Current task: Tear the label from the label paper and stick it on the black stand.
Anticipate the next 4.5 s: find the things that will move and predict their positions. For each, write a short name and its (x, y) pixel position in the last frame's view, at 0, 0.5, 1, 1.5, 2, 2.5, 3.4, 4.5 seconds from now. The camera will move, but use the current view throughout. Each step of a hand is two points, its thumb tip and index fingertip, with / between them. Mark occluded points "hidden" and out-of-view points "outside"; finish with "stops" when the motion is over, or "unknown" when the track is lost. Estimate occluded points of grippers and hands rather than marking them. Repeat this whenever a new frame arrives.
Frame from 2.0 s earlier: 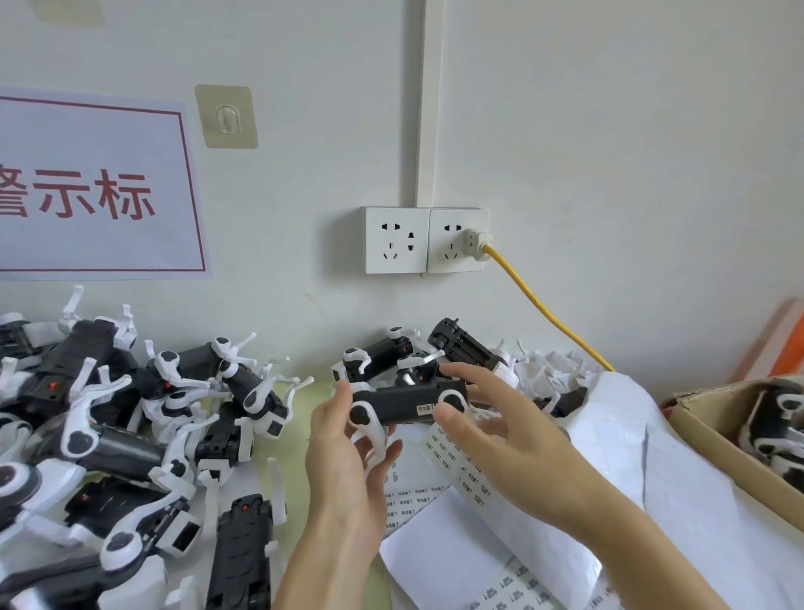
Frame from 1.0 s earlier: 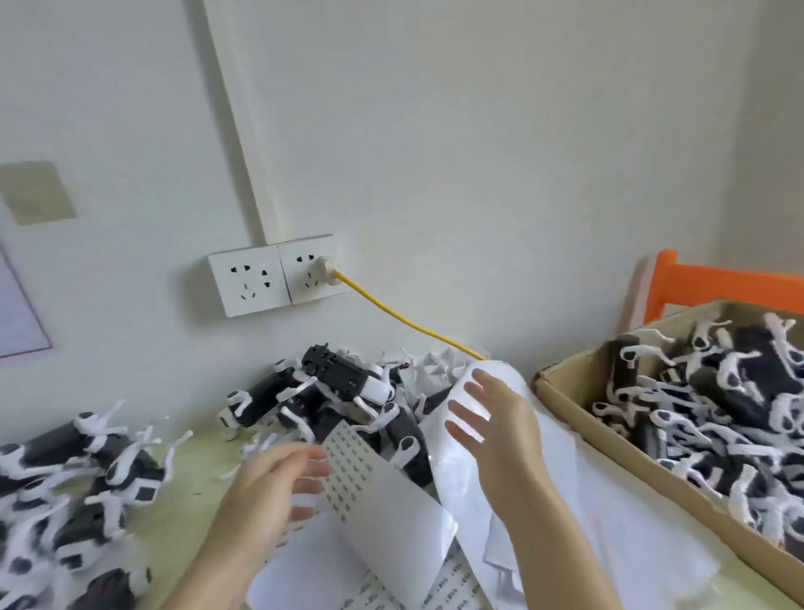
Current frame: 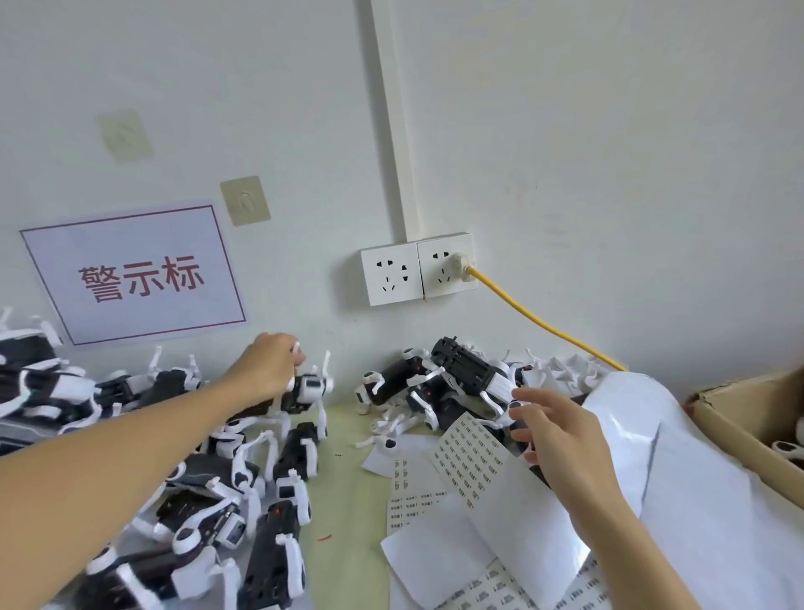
black stand with white legs: (284, 397) (344, 319) (385, 450) (374, 453) (392, 443) (365, 458) stops
white sheet of printed labels: (513, 506) (513, 506) (513, 506) (503, 500) (492, 464) (495, 416) (461, 443) (472, 479)
left hand: (284, 357)/(287, 372) (299, 339)/(313, 330) (351, 486)/(354, 461) (335, 445)/(341, 448) (370, 449)/(378, 475) (363, 405)/(345, 414) (433, 409)/(434, 404) (456, 419)/(465, 413)
right hand: (524, 412)/(508, 395) (524, 408)/(504, 392) (513, 421)/(488, 411) (483, 454)/(477, 413) (492, 420)/(495, 389) (499, 398)/(500, 391) (459, 418)/(454, 435) (464, 421)/(446, 432)

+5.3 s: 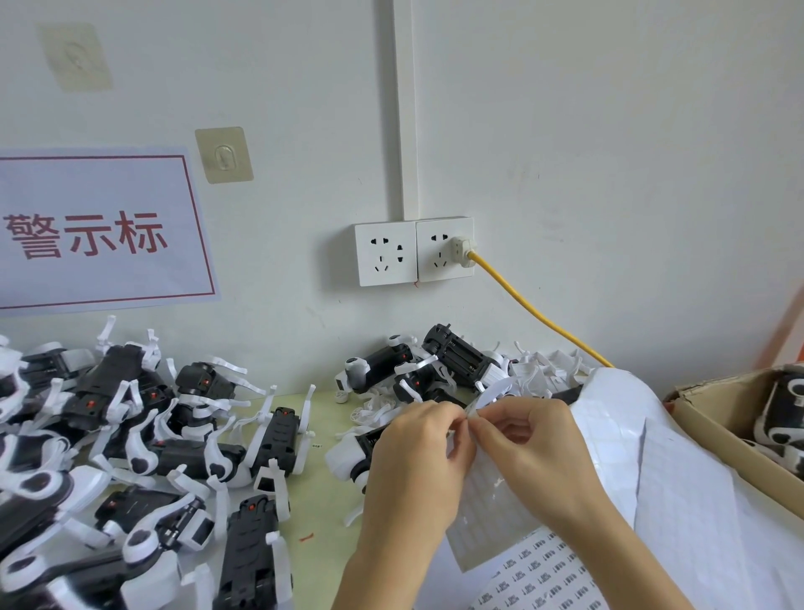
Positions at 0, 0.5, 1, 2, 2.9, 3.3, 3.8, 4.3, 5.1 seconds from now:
black stand with white legs: (368, 448) (368, 448) (368, 448) hidden (413, 409) (430, 418) stops
white sheet of printed labels: (487, 484) (489, 481) (503, 461) (511, 516) stops
small white printed label: hidden hidden (463, 416) (431, 388) (457, 410) (453, 415) stops
left hand: (465, 413)/(466, 425) (468, 420)/(475, 425) (454, 414)/(465, 423) (422, 390)/(447, 392) (439, 412)/(410, 396) (458, 424)/(435, 368) (458, 432)/(439, 366) (469, 436)/(441, 367) (470, 424)/(445, 365)
right hand: (472, 421)/(459, 436) (477, 415)/(464, 429) (511, 418)/(501, 431) (444, 431)/(403, 403) (458, 412)/(458, 421) (462, 415)/(457, 429) stops

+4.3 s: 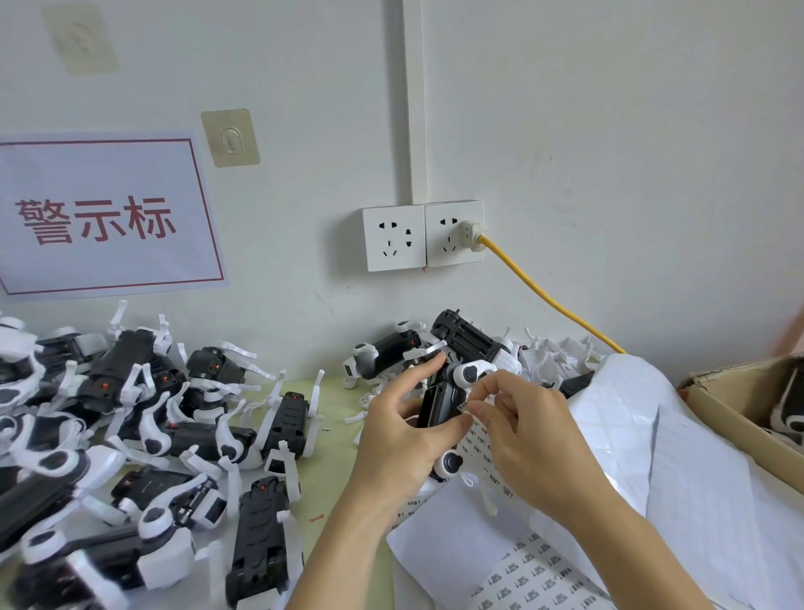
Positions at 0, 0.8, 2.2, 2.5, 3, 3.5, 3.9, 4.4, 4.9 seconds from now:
small white printed label: (462, 406) (465, 401) (458, 394) hidden hidden hidden hidden (441, 378) (449, 378)
left hand: (479, 419)/(450, 350) (480, 407)/(455, 348) (458, 408)/(452, 354) (468, 401)/(454, 348) (454, 394)/(442, 340) (446, 390)/(435, 342) (449, 373)/(424, 341) (439, 384)/(429, 340) (442, 381)/(443, 340)
right hand: (476, 401)/(473, 419) (475, 396)/(473, 413) (464, 400)/(462, 403) (479, 393)/(472, 397) (492, 411)/(439, 369) (486, 419)/(434, 385) (481, 415)/(426, 372) (487, 380)/(495, 341) (457, 395)/(467, 354)

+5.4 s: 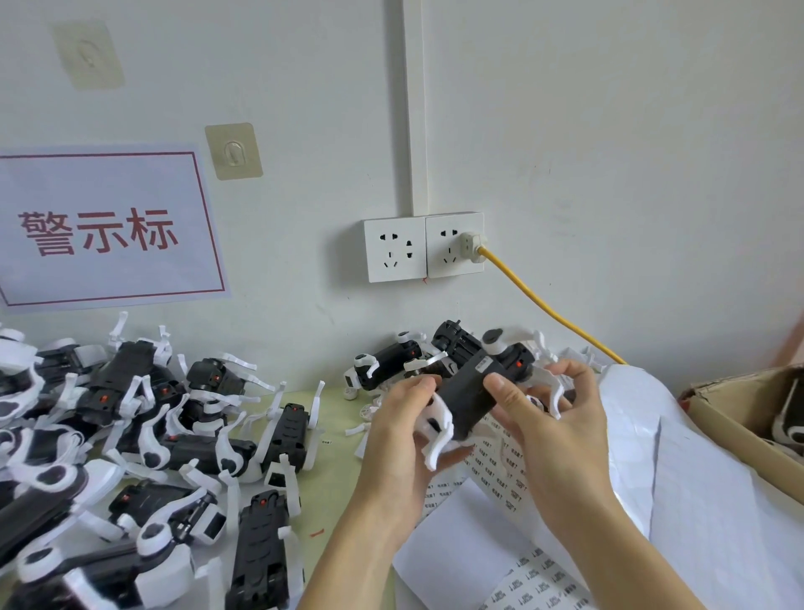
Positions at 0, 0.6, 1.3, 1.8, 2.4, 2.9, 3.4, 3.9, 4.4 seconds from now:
black stand with white legs: (475, 390) (441, 362) (455, 375) (451, 413) hidden hidden hidden hidden hidden
black stand with white legs: (286, 438) (286, 438) (286, 438) (286, 438) (286, 438) (286, 438) (292, 433) (369, 320) (420, 396)
small white printed label: (484, 365) (465, 360) (470, 384) (463, 419) hidden hidden hidden hidden hidden
left hand: (442, 385)/(449, 406) (403, 366)/(404, 363) (410, 367)/(416, 362) (405, 381)/(417, 399) (423, 406)/(435, 406) (327, 410)/(296, 385) (310, 416)/(291, 380) (363, 312)/(358, 294) (419, 401)/(379, 347)
right hand: (494, 389)/(536, 370) (528, 399)/(493, 351) (505, 371)/(503, 343) (489, 407)/(471, 413) (671, 365)/(648, 354) (572, 393)/(547, 376) (547, 401)/(522, 388) (562, 384)/(538, 359) (487, 392)/(461, 389)

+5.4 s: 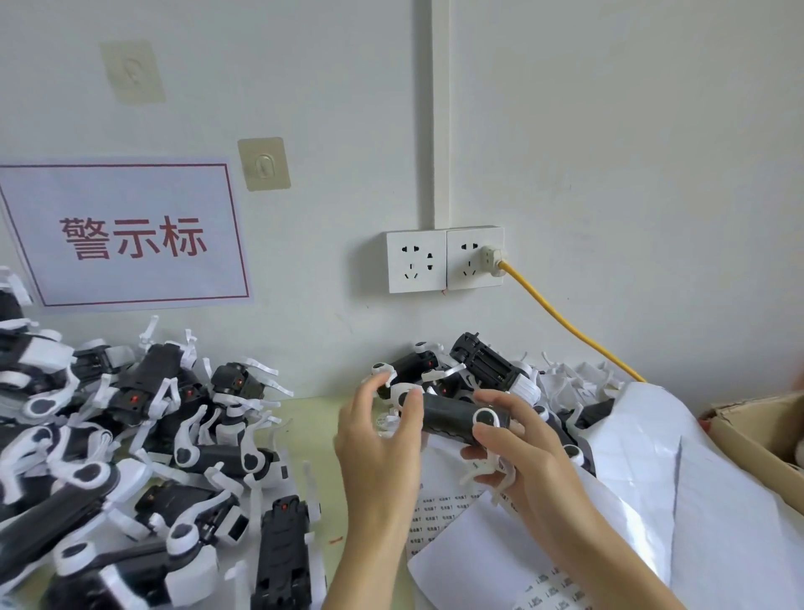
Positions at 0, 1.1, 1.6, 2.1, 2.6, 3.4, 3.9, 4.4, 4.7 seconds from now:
black stand with white legs: (450, 419) (387, 436) (399, 436) (388, 448) stops
white sheet of printed labels: (590, 506) (561, 509) (515, 464) (514, 463) (512, 470) (515, 477) (522, 484) (531, 490) (547, 480)
left hand: (413, 388)/(401, 368) (375, 428)/(343, 397) (385, 442)/(373, 392) (494, 426)/(503, 409) (488, 428)/(501, 425) (495, 432)/(504, 438) (496, 435)/(507, 442) (497, 441)/(511, 445) (471, 421)/(481, 429)
right hand: (467, 432)/(468, 397) (544, 461)/(533, 425) (517, 412)/(515, 441) (509, 416)/(519, 454) (501, 428)/(501, 452) (510, 440)/(513, 468) (514, 438)/(532, 472) (522, 436)/(520, 461) (563, 436)/(543, 438)

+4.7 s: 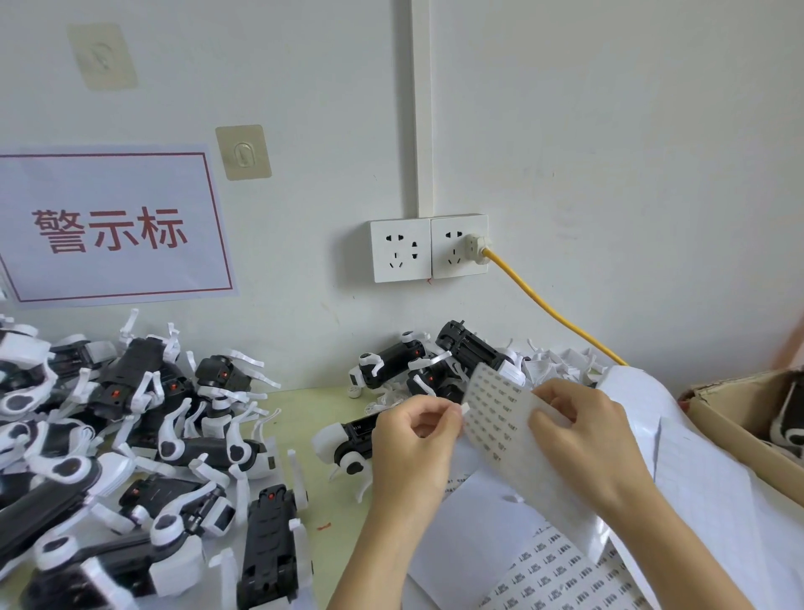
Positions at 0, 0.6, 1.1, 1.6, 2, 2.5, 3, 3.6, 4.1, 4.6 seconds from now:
black stand with white legs: (364, 435) (364, 435) (364, 435) (384, 431) (405, 405) (426, 421) stops
white sheet of printed labels: (528, 459) (554, 486) (554, 486) (554, 486) (554, 486) (554, 486) hidden hidden hidden hidden
small white printed label: (464, 409) (421, 397) (440, 408) (457, 418) (443, 421) (451, 418) (454, 427) (455, 427) hidden hidden
left hand: (455, 406)/(465, 413) (417, 402)/(433, 409) (415, 405)/(436, 391) (378, 443)/(383, 392) (427, 415)/(400, 392) (454, 424)/(428, 360) (466, 426)/(435, 366) (471, 440)/(441, 367) (467, 429)/(440, 366) (464, 421)/(441, 368)
right hand: (544, 418)/(526, 420) (442, 456)/(392, 404) (464, 428)/(442, 410) (461, 426)/(456, 428) (446, 420)/(447, 430) (458, 413)/(459, 428) (464, 421)/(459, 437) (459, 416)/(455, 423) (456, 417)/(453, 423) (453, 427)/(451, 431)

